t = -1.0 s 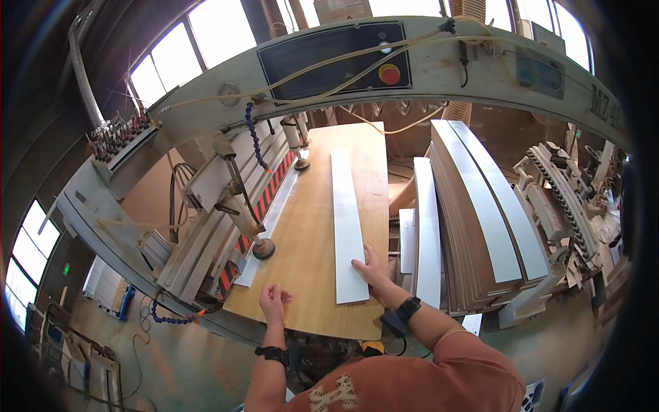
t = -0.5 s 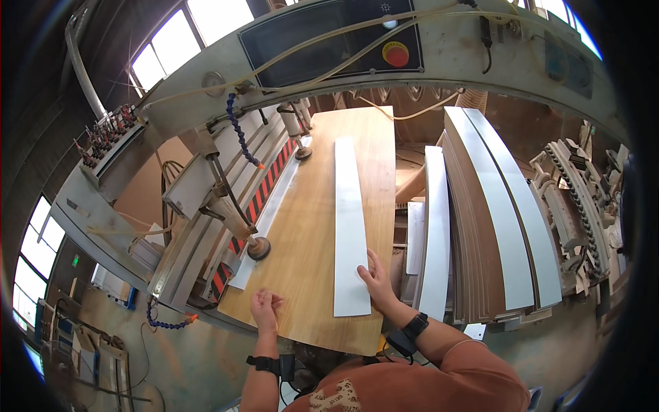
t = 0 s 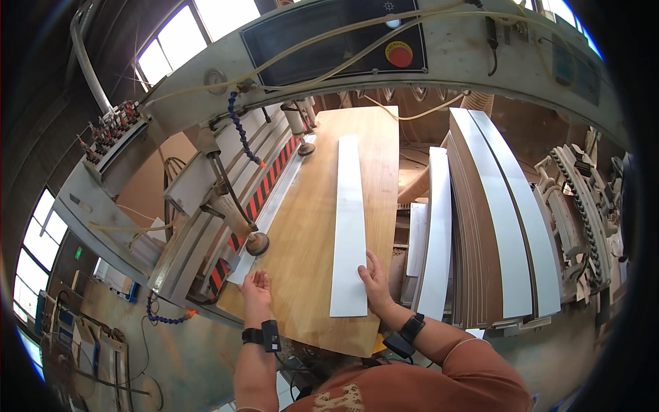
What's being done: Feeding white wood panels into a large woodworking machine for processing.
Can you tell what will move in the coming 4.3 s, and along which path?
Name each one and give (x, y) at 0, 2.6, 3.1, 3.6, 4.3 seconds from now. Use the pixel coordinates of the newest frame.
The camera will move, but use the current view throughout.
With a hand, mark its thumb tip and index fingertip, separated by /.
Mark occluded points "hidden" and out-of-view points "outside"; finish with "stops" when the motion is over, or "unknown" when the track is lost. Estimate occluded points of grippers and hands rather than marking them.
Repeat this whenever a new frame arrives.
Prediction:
left hand: (251, 274)/(249, 274) outside outside outside outside
right hand: (360, 269)/(366, 255) (252, 395)/(253, 392) outside (302, 409)/outside outside

